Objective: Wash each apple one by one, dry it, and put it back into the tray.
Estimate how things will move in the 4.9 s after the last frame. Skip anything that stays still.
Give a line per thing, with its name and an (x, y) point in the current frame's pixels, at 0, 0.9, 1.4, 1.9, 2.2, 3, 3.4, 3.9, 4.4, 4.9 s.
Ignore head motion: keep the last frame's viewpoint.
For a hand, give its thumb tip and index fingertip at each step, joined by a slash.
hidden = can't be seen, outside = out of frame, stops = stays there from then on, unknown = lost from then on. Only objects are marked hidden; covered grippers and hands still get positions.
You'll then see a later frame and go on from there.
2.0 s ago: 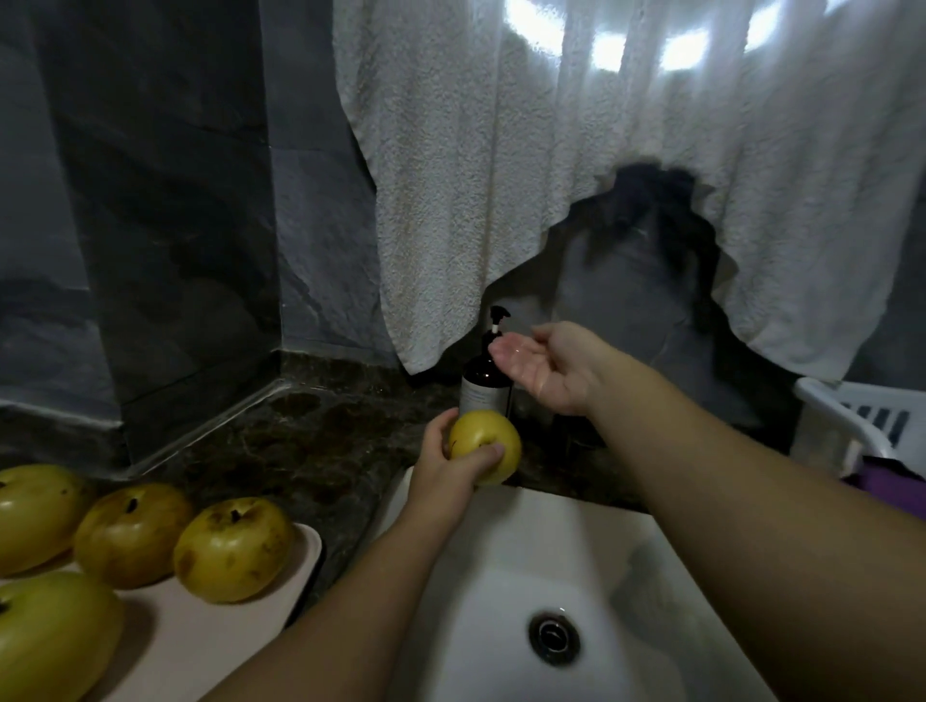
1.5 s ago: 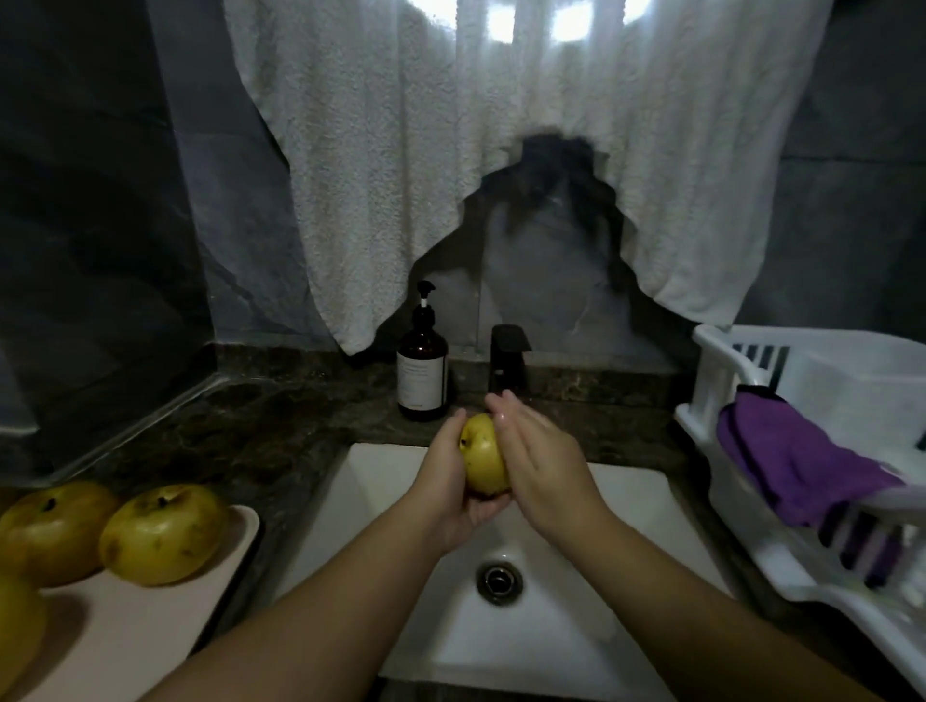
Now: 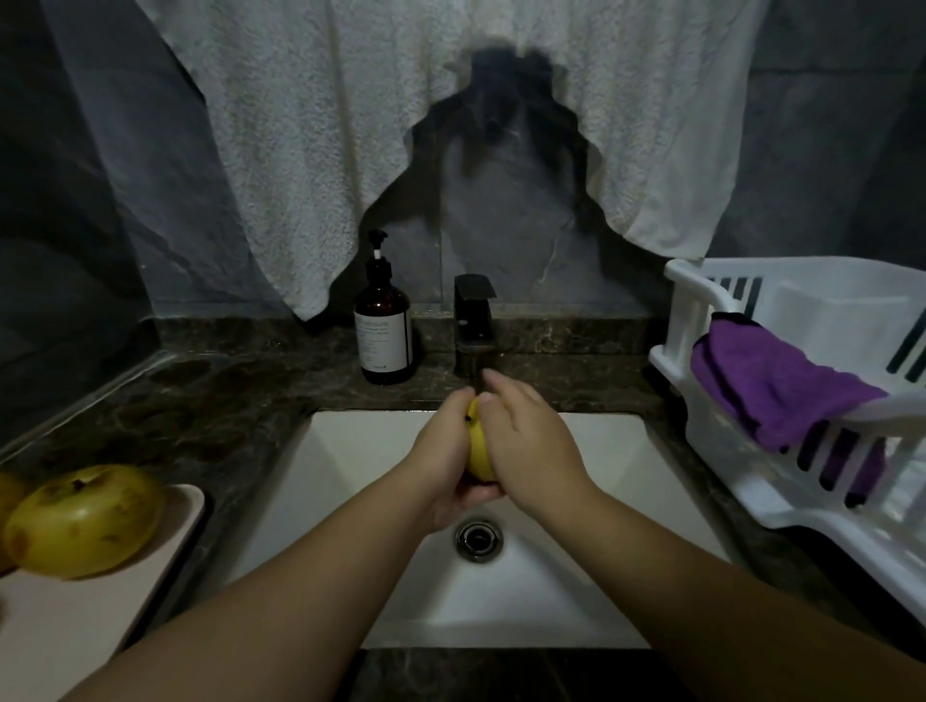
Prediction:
yellow apple: (488, 440) (504, 433) (501, 439) (503, 427) (501, 431) (506, 445) (509, 453) (500, 444) (491, 434) (485, 432)
left hand: (477, 392)/(502, 417) (504, 387)/(535, 419) (510, 401)/(537, 435) (498, 380)/(530, 418) (497, 381)/(533, 414) (511, 394)/(532, 425) (511, 396)/(536, 428) (501, 388)/(529, 419) (495, 387)/(528, 407) (483, 382)/(523, 400)
right hand: (486, 388)/(475, 372) (491, 387)/(475, 389) (496, 381)/(473, 383) (511, 371)/(489, 390) (503, 374)/(482, 373) (494, 379)/(477, 385) (505, 376)/(484, 391) (500, 372)/(472, 380) (467, 400)/(454, 380) (453, 408)/(449, 380)

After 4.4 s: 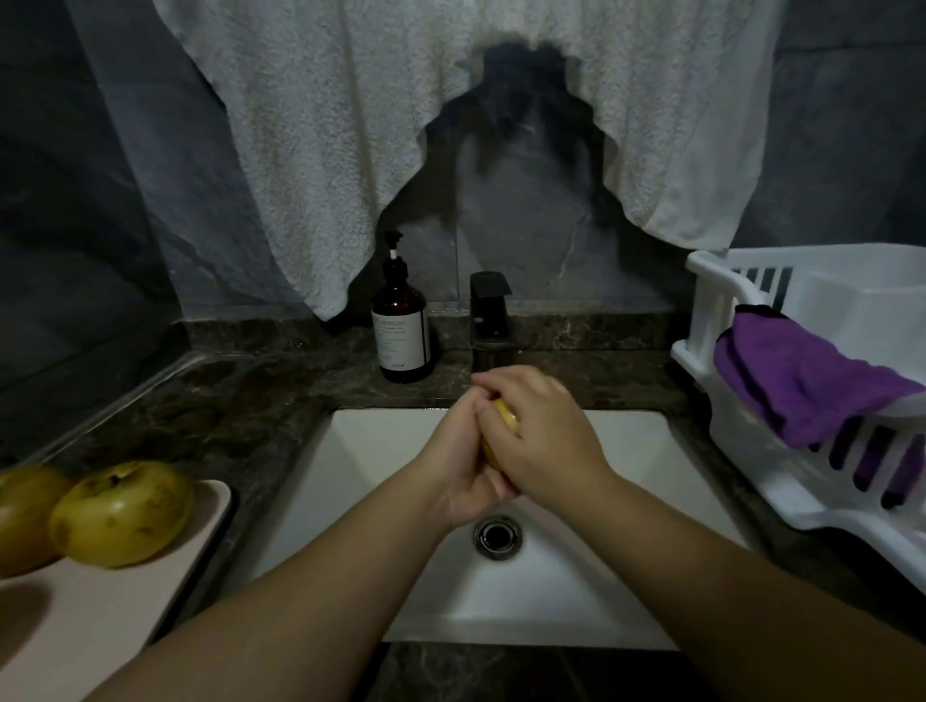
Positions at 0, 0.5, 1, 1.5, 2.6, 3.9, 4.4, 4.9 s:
yellow apple: (508, 431) (501, 429) (516, 432) (513, 426) (502, 418) (499, 423) (500, 431) (492, 420)
left hand: (511, 384)/(545, 404) (499, 380)/(539, 397) (517, 381)/(545, 408) (515, 385)/(547, 404) (471, 373)/(492, 397) (488, 371)/(500, 382) (471, 388)/(492, 389) (486, 361)/(491, 379)
right hand: (482, 398)/(470, 378) (469, 406)/(464, 378) (515, 369)/(487, 374) (514, 376)/(493, 367) (500, 367)/(504, 391) (515, 370)/(496, 398) (523, 379)/(498, 385) (509, 366)/(498, 376)

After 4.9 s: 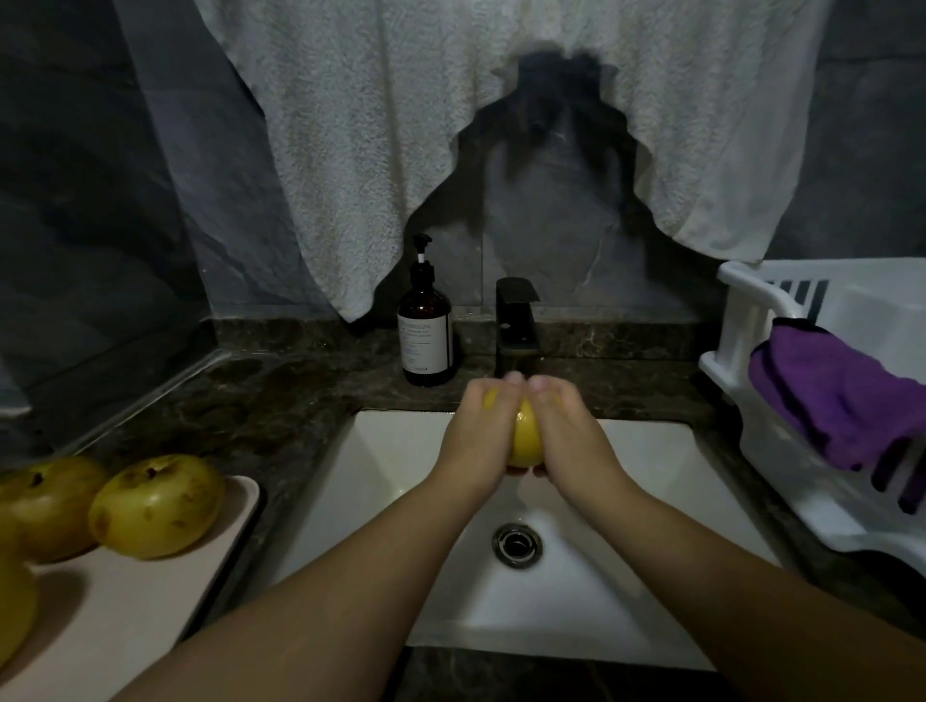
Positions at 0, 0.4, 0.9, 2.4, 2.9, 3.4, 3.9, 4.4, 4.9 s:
left hand: (515, 367)/(518, 385) (525, 374)/(524, 400) (506, 378)/(524, 407) (506, 371)/(524, 403) (488, 374)/(514, 394) (536, 377)/(527, 377) (518, 374)/(530, 396) (499, 387)/(521, 405) (480, 388)/(504, 393)
right hand: (538, 373)/(525, 383) (547, 378)/(522, 389) (505, 407)/(519, 389) (524, 392)/(512, 383) (546, 379)/(521, 391) (553, 371)/(533, 396) (528, 375)/(523, 389) (529, 385)/(511, 395) (491, 422)/(514, 380)

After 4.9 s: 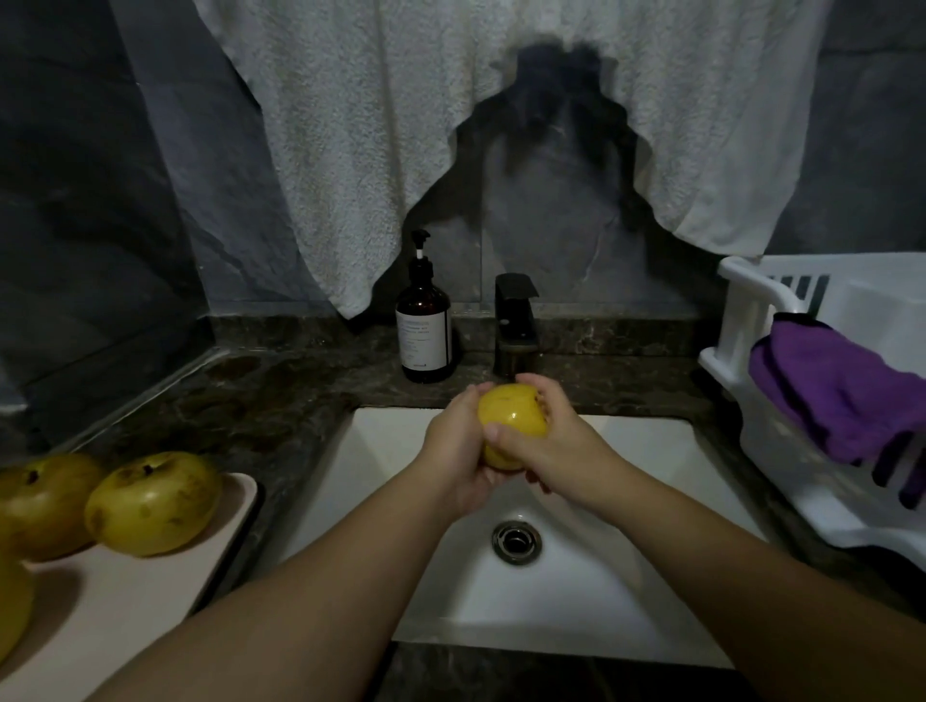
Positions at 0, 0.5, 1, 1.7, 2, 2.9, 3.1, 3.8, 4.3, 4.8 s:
yellow apple: (512, 426) (502, 416) (498, 418) (511, 426) (508, 430) (505, 404) (508, 413) (502, 421) (504, 430) (509, 422)
left hand: (479, 385)/(503, 389) (501, 367)/(522, 394) (497, 370)/(524, 400) (501, 377)/(540, 438) (501, 378)/(541, 428) (493, 365)/(506, 384) (499, 368)/(546, 412) (476, 375)/(520, 437) (482, 389)/(520, 460) (499, 381)/(538, 422)
right hand: (490, 419)/(513, 376) (490, 449)/(501, 358) (492, 447)/(495, 392) (488, 444)/(517, 400) (488, 458)/(518, 406) (482, 436)/(521, 387) (484, 440)/(527, 399) (485, 449)/(508, 400) (485, 447)/(504, 403) (483, 458)/(520, 386)

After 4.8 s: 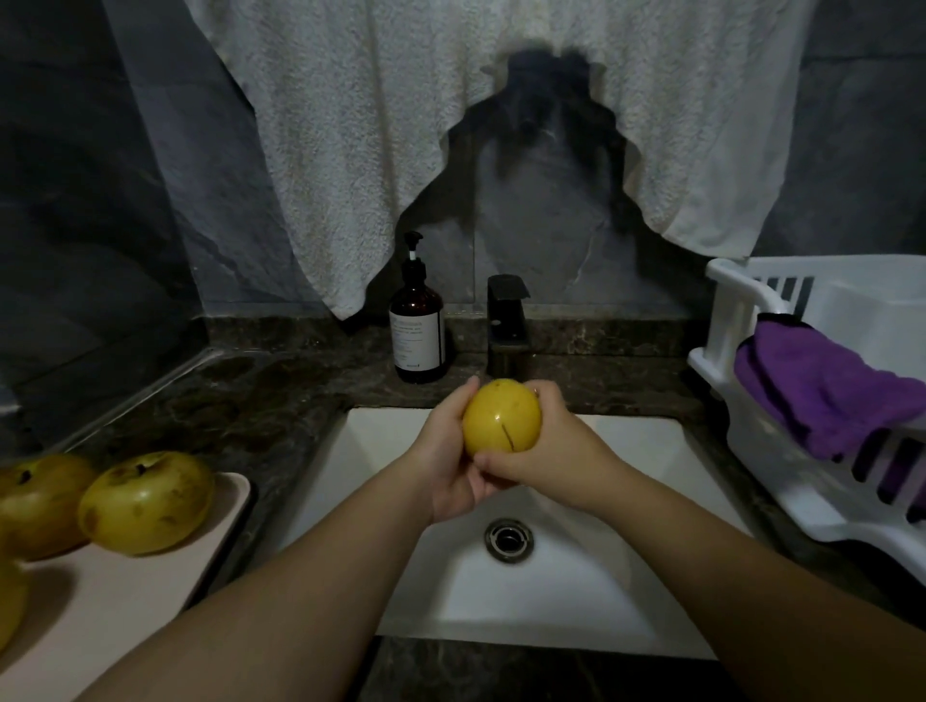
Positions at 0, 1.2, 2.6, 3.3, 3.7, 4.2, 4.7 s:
yellow apple: (501, 421) (510, 433) (515, 427) (512, 440) (501, 417) (505, 418) (509, 415)
left hand: (491, 381)/(530, 421) (504, 388)/(514, 416) (542, 417)/(508, 381) (514, 388)/(520, 419) (507, 378)/(490, 388) (514, 379)/(499, 386) (509, 373)/(499, 389)
right hand: (475, 457)/(512, 386) (506, 418)/(508, 390) (535, 398)/(507, 427) (519, 391)/(501, 388) (527, 306)/(520, 306) (522, 309)/(514, 290) (519, 311)/(513, 283)

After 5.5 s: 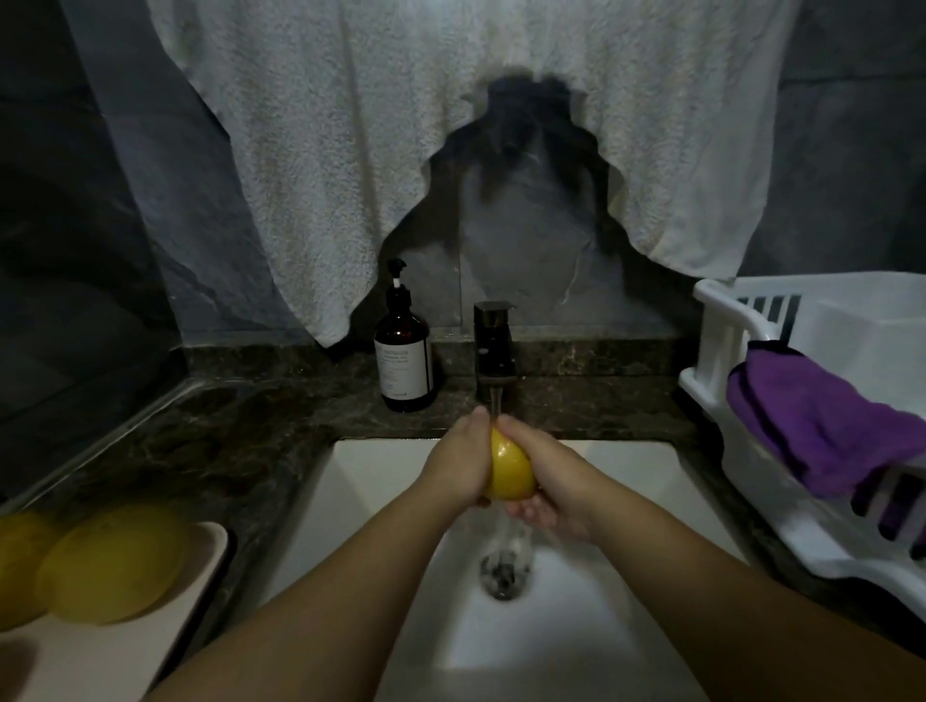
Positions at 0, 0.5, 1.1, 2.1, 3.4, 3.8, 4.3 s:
left hand: (483, 400)/(491, 425) (492, 404)/(498, 432) (474, 406)/(488, 428) (493, 412)/(497, 439) (493, 408)/(502, 451) (492, 406)/(492, 438) (506, 419)/(501, 445)
right hand: (494, 419)/(496, 440) (509, 409)/(501, 434) (496, 418)/(502, 440) (507, 410)/(502, 438) (495, 411)/(498, 421) (502, 399)/(495, 428) (513, 410)/(504, 446)

